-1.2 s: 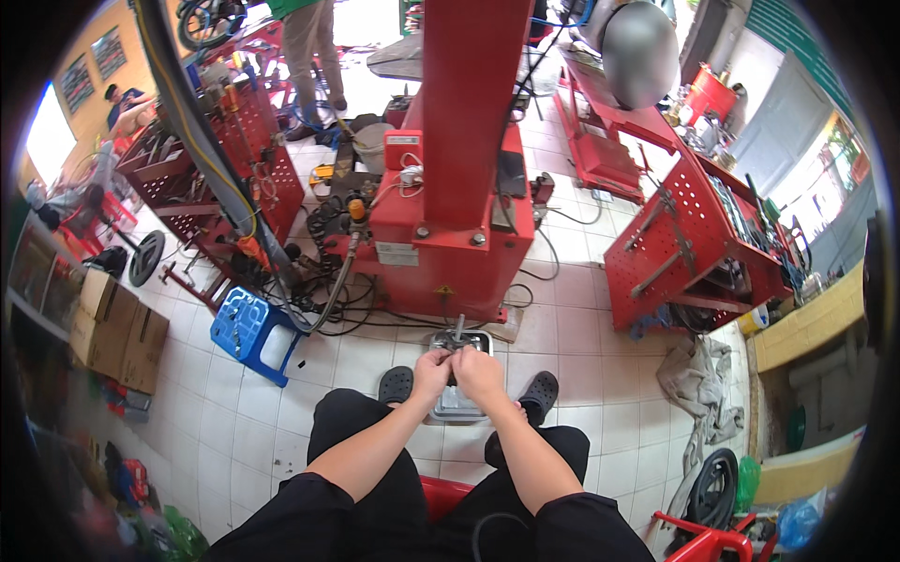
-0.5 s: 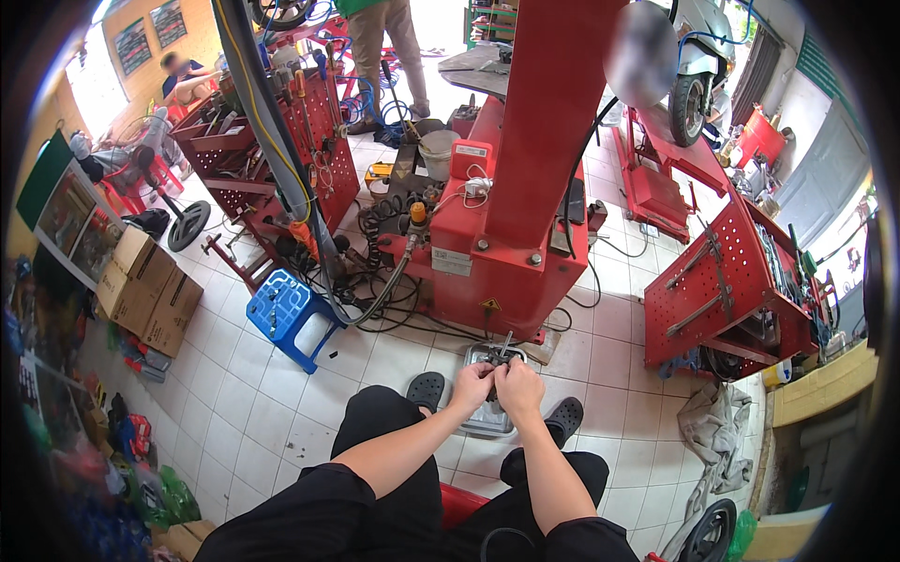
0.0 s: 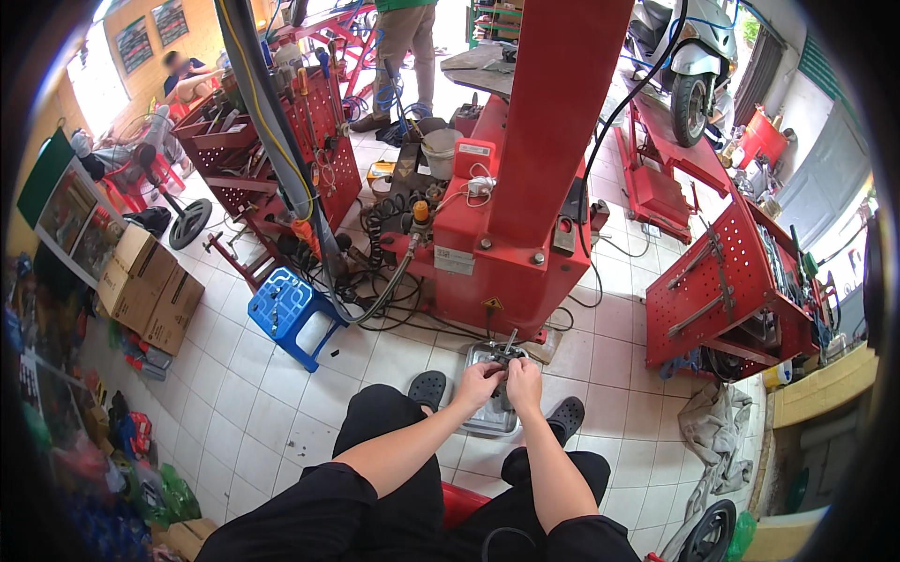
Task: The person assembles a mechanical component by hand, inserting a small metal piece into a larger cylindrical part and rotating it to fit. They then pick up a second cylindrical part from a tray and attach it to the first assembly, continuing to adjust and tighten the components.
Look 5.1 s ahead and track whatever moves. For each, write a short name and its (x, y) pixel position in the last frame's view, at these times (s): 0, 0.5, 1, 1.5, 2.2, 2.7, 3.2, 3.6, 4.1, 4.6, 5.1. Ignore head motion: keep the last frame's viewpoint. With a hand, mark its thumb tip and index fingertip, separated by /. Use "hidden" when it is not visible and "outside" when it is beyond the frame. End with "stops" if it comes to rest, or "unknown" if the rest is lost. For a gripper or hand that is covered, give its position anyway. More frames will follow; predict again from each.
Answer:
metal cylindrical assembly with puller clamp and threaded rod: (505, 364) (501, 362) (499, 360) (502, 360) (500, 361) (496, 367) (509, 359) (518, 360) (513, 360) (474, 346) (485, 381)
left hand: (504, 372)/(504, 369) (496, 368)/(498, 368) (498, 368)/(501, 368) (500, 370)/(503, 369) (500, 370)/(503, 369) (488, 351)/(489, 356) (496, 350)/(502, 351) (487, 346)/(493, 345) (527, 378)/(520, 360) (489, 336)/(489, 335) (490, 362)/(493, 372)
right hand: (516, 361)/(513, 368) (505, 365)/(512, 370) (505, 366)/(513, 363) (507, 366)/(515, 366) (506, 366)/(515, 367) (507, 375)/(516, 362) (500, 379)/(505, 370) (511, 363)/(513, 366) (502, 382)/(512, 362) (515, 409)/(526, 393) (460, 420)/(460, 424)

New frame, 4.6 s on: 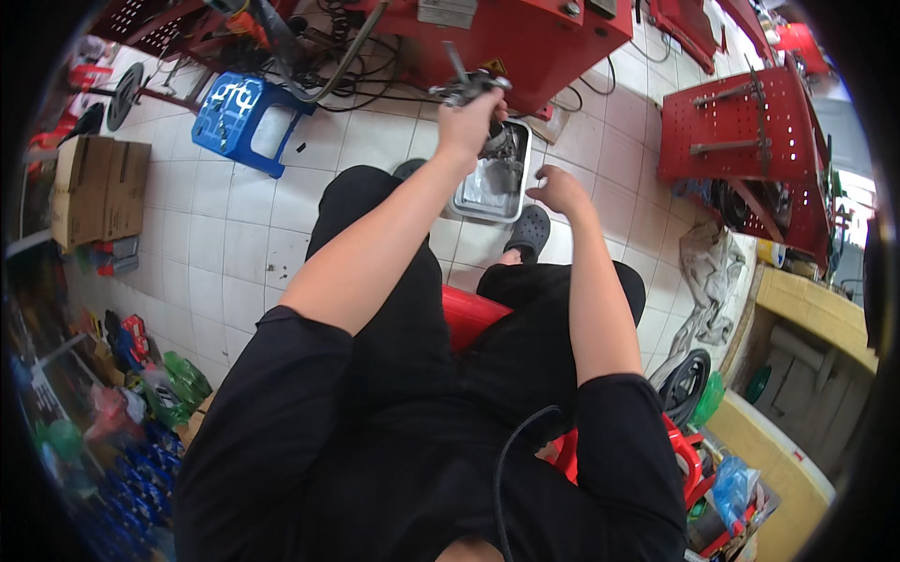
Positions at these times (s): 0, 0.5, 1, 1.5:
metal cylindrical assembly with puller clamp and threaded rod: (480, 108) (494, 155) (502, 153) (500, 161)
left hand: (500, 95)/(499, 95) (501, 131)/(504, 143) (502, 129)/(512, 145) (503, 134)/(509, 151)
right hand: (525, 194)/(536, 176) (452, 206)/(452, 211) (449, 196)/(446, 202) (455, 199)/(452, 200)

